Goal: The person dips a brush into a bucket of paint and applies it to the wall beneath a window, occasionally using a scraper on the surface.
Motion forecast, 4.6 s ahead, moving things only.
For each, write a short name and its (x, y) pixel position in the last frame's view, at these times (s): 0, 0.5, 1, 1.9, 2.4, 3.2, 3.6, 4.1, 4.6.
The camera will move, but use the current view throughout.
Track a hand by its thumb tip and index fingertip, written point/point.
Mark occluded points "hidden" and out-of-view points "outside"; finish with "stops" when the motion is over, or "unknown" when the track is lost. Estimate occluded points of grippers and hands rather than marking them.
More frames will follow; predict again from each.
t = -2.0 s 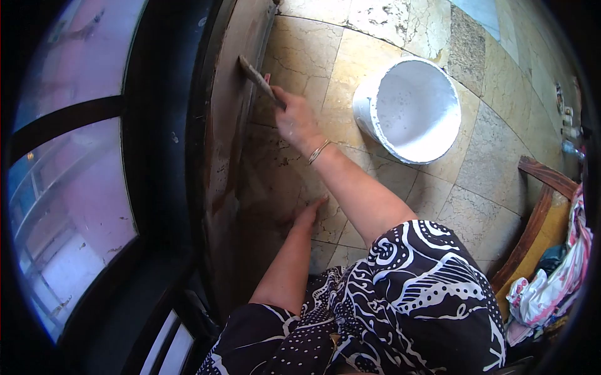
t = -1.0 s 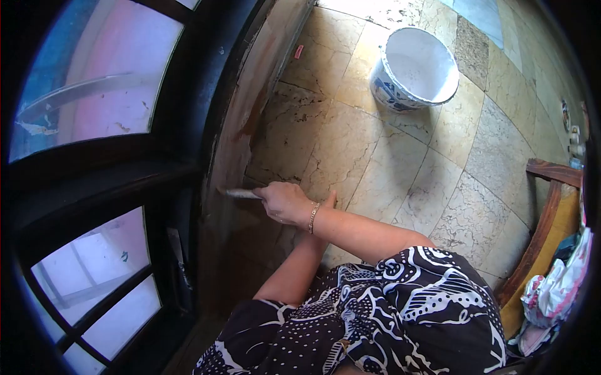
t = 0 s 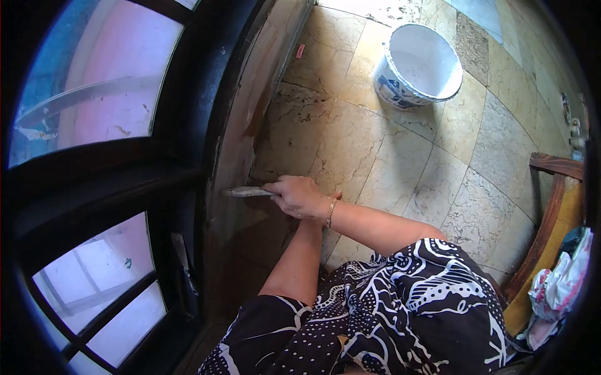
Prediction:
paint-stained flat paintbrush: (248, 192) (305, 28) (291, 8) (290, 17) (282, 23) (273, 46) (246, 159) (254, 101) (252, 137)
left hand: (337, 192)/(315, 194) (341, 191)/(323, 197) (340, 190)/(325, 193) (342, 190)/(312, 196) (339, 194)/(301, 208) (332, 193)/(306, 208) (339, 190)/(324, 193) (337, 191)/(330, 189) (337, 188)/(331, 193)
right hand: (273, 193)/(266, 187) (317, 42)/(313, 41) (293, 20)/(294, 24) (299, 24)/(299, 34) (285, 37)/(288, 43) (279, 60)/(278, 64) (261, 171)/(254, 161) (263, 118)/(260, 115) (263, 155)/(257, 151)

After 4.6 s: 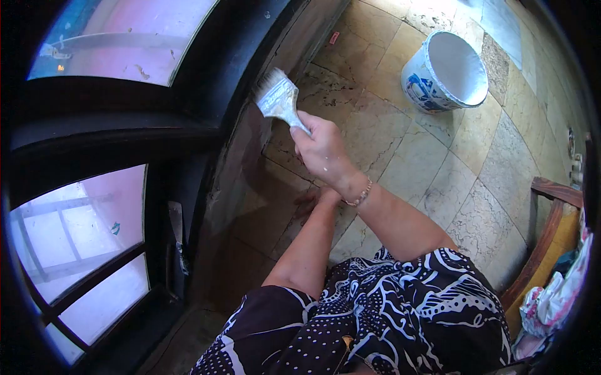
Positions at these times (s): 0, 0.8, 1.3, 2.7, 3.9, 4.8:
paint-stained flat paintbrush: (285, 105) (253, 172) (263, 152) (299, 72) hidden outside
left hand: (348, 181)/(339, 185) (357, 183)/(336, 187) (338, 182)/(306, 196) (353, 182)/(331, 185) (353, 151)/(332, 162) (355, 145)/(337, 152)
right hand: (293, 126)/(287, 121) (267, 187)/(262, 177) (277, 157)/(274, 153) (316, 77)/(309, 75) outside (353, 3)/(348, 7)

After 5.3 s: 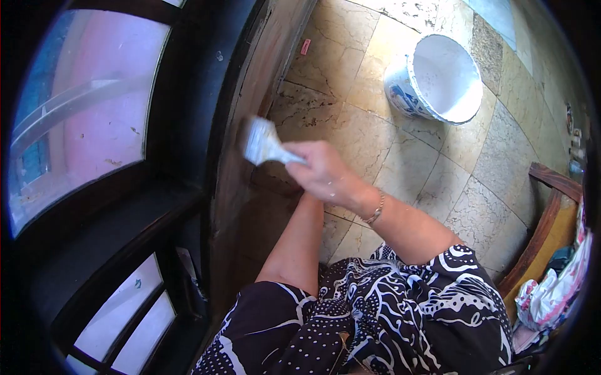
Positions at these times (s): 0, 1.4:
paint-stained flat paintbrush: (269, 147) (289, 82)
right hand: (289, 159)/(277, 143) (304, 101)/(301, 89)

